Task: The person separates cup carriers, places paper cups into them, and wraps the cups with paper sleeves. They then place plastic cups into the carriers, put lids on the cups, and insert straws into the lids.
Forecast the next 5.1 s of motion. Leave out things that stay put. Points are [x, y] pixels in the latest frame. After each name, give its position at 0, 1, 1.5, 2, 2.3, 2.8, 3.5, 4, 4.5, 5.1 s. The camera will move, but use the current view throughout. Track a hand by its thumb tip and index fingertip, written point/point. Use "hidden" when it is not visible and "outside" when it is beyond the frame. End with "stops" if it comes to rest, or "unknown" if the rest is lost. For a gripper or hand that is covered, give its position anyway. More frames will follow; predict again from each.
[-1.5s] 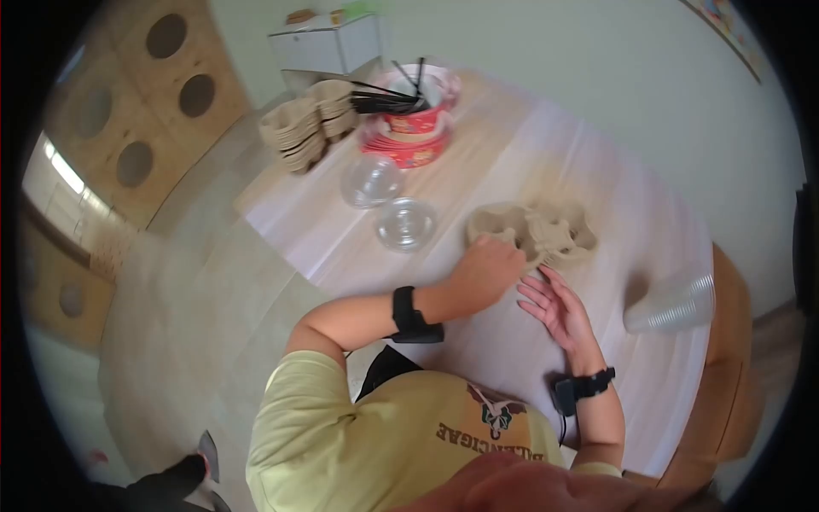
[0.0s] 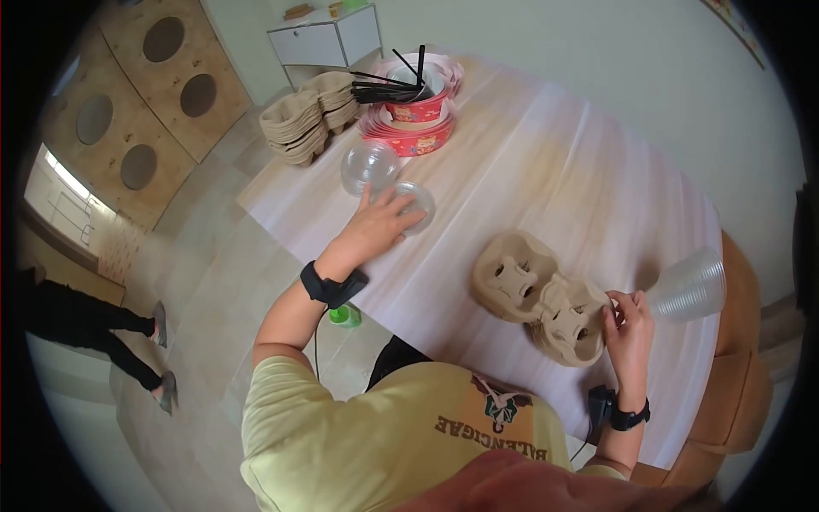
brown pulp two-cup carrier: [540, 296] [544, 296] [550, 289] [568, 210] [563, 218] [561, 230] [572, 230] [564, 220] stops
left hand: [396, 240]/[424, 213] [507, 237]/[504, 225] [503, 226]/[505, 213] [504, 166]/[506, 159] [512, 192]/[516, 181] [517, 222]/[519, 198] [520, 230]/[527, 201] [518, 220]/[521, 178] [507, 203]/[515, 188] [510, 226]/[517, 218]
right hand: [611, 309]/[613, 296] [614, 302]/[617, 295] [623, 298]/[625, 286] [632, 239]/[634, 216] [606, 257]/[607, 233] [711, 296]/[720, 282] [599, 310]/[598, 281] [594, 303]/[586, 276] [730, 297]/[741, 285] [706, 296]/[708, 293]

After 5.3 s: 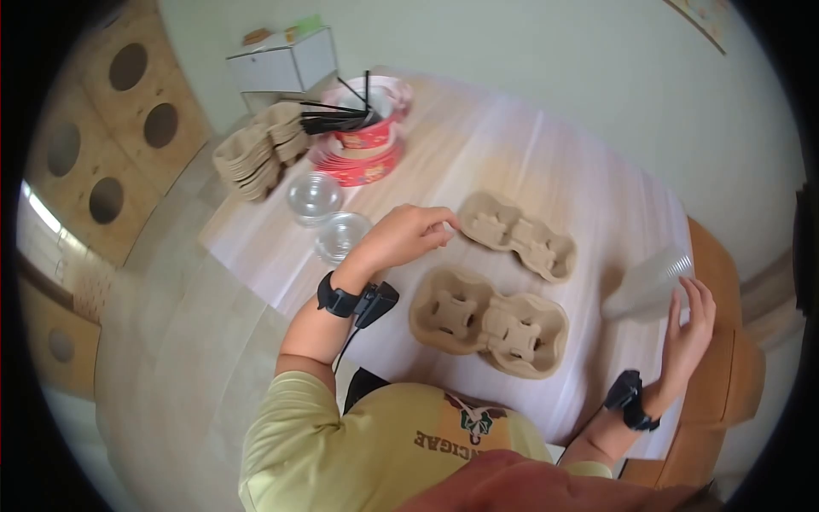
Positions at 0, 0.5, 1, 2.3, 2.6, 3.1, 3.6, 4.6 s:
stack of clear dome lids: [315, 198] [315, 198] [315, 198] [315, 198] [315, 198] [315, 198] [316, 196] [293, 191]
left hand: [442, 233]/[452, 225] [364, 164]/[359, 158] [376, 166]/[372, 164] [381, 198]/[381, 185] [378, 166]/[375, 162] [359, 196]/[360, 179] [330, 218]/[335, 187] [343, 270]/[358, 226]
right hand: [680, 293]/[686, 281] [562, 318]/[561, 291] [554, 319]/[551, 291] [539, 318]/[524, 291] stops

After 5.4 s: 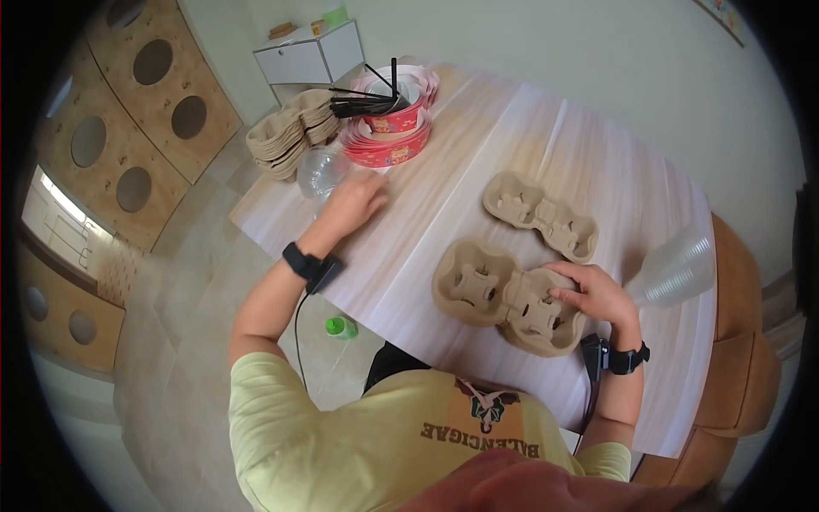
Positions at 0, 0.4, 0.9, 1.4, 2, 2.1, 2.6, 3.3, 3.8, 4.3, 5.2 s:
red printed paper cup sleeve: hidden [391, 137] [488, 119] [573, 203] [549, 217] [544, 215] [537, 214] [536, 239] [531, 237] [526, 238] [521, 243]
left hand: [383, 203]/[385, 184] [386, 152]/[386, 148] [460, 142]/[455, 137] [512, 186]/[531, 177] [519, 181]/[520, 127] [513, 179]/[518, 138] [501, 157]/[516, 160] [514, 237]/[538, 201] [520, 229]/[523, 220] [518, 229]/[520, 216] [512, 242]/[524, 222]
right hand: [556, 295]/[545, 269] [556, 296]/[546, 269] [579, 248]/[565, 220] [638, 197]/[615, 188] [586, 241]/[573, 232] [581, 245]/[570, 237] [571, 238]/[563, 237] [549, 247]/[557, 247] [554, 236]/[557, 240] [548, 238]/[550, 242] [545, 248]/[543, 240]

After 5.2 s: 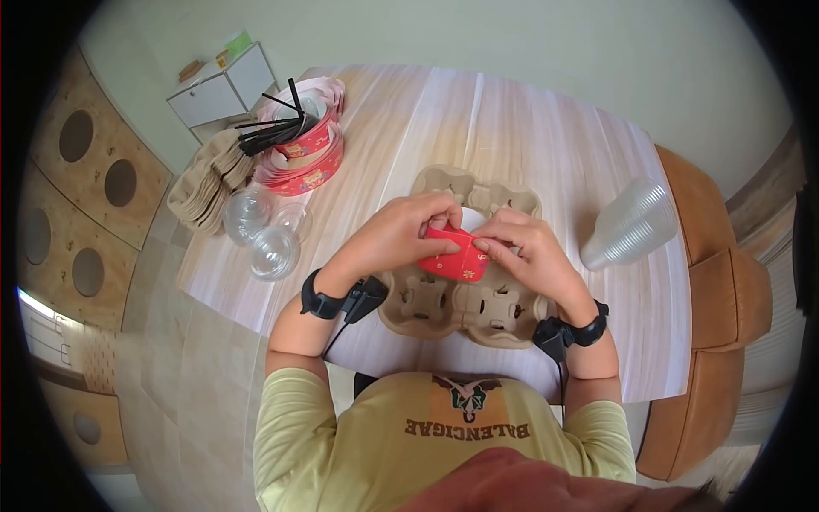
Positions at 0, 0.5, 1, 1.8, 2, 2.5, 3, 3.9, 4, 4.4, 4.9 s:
red printed paper cup sleeve: [456, 248] [462, 201] [470, 152] [493, 183] [478, 171] [458, 185] [451, 187] [448, 196] stops
left hand: [447, 249]/[454, 225] [445, 232]/[446, 219] [428, 164]/[429, 158] [446, 146]/[471, 151] [444, 138]/[465, 146] [445, 162]/[435, 146] [433, 169]/[434, 167] [433, 180]/[434, 177] [434, 179]/[434, 176] [419, 170]/[419, 152] [299, 169]/[299, 170]
right hand: [483, 247]/[478, 239] [510, 236]/[499, 220] [537, 230]/[524, 197] [517, 210]/[510, 171] [498, 175]/[491, 152] [485, 180]/[470, 164] [478, 181]/[458, 177] [473, 189]/[469, 199] [473, 189]/[467, 198] [489, 189]/[478, 175] [529, 258]/[513, 228]

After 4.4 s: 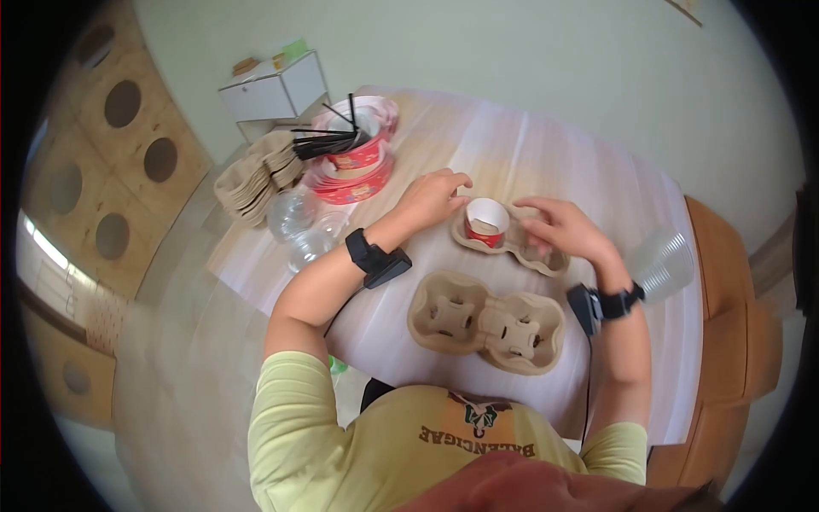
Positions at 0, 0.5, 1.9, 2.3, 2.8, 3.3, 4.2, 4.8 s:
red printed paper cup sleeve: hidden [357, 158] [545, 247] [537, 250] [520, 248] [515, 260] [499, 283] [495, 284]
left hand: [463, 197]/[465, 181] [349, 180]/[349, 181] [491, 236]/[506, 228] [479, 216]/[476, 156] [464, 192]/[478, 158] [492, 241]/[501, 191] [490, 277]/[493, 268] [492, 278]/[497, 267]
right hand: [525, 222]/[517, 209] [555, 289]/[543, 260] [620, 238]/[594, 225] [616, 255]/[587, 239] [588, 250]/[568, 240] [552, 269]/[542, 263] [522, 278]/[517, 267] [522, 282]/[512, 259]

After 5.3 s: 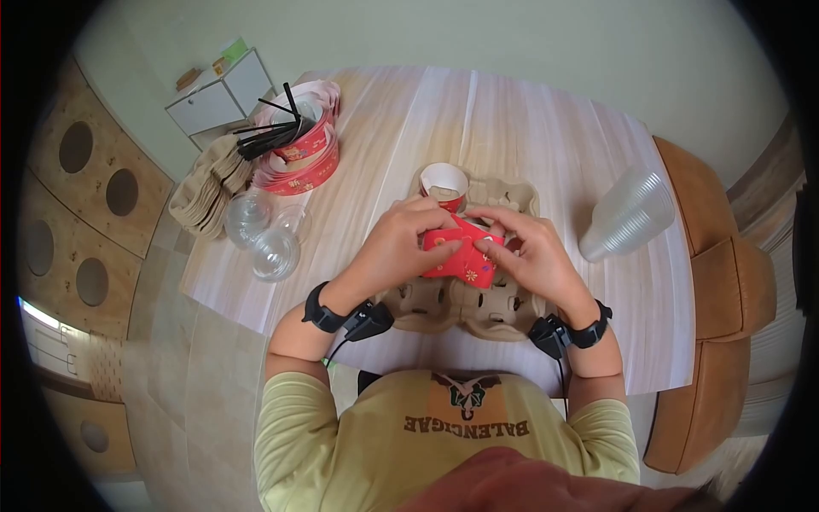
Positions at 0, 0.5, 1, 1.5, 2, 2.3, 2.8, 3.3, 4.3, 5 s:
red printed paper cup sleeve: [461, 251] [459, 250] [456, 249] [456, 255] [455, 240] [482, 212] [506, 180] [511, 194] [510, 205] [504, 199]
left hand: [452, 245]/[449, 234] [453, 248]/[449, 239] [451, 251]/[448, 236] [452, 259]/[456, 228] [444, 267]/[460, 226] [438, 253]/[456, 197] [491, 158]/[491, 151] [494, 172]/[494, 165] [496, 188]/[499, 183] [420, 222]/[452, 186]
right hand: [487, 247]/[475, 212] [486, 249]/[473, 214] [485, 246]/[473, 215] [482, 254]/[472, 230] [481, 260]/[478, 238] [518, 212]/[514, 197] [546, 176]/[550, 151] [536, 186]/[535, 170] [529, 203]/[528, 186] [497, 236]/[488, 190]

